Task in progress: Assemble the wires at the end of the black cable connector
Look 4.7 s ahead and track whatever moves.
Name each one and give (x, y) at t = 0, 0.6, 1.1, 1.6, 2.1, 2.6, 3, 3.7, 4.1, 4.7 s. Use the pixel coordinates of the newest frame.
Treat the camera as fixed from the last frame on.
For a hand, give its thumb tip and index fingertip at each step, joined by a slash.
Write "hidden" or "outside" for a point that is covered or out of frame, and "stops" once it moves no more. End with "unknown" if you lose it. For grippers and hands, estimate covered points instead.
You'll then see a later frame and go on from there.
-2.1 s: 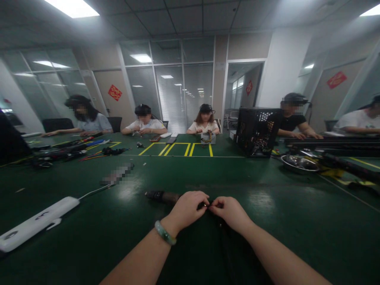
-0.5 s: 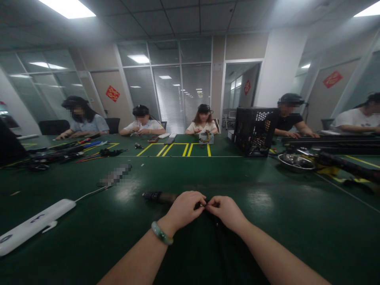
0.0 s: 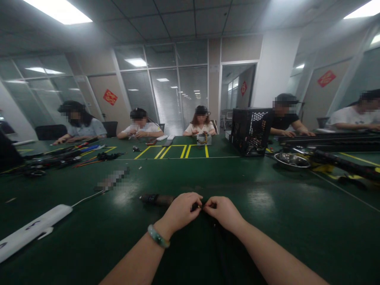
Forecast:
right hand: (206, 209)/(206, 212) (206, 208)/(206, 211) (206, 208)/(206, 211) (206, 204)/(206, 206) (204, 203)/(205, 204) (205, 206)/(204, 205) (207, 204)/(206, 207) stops

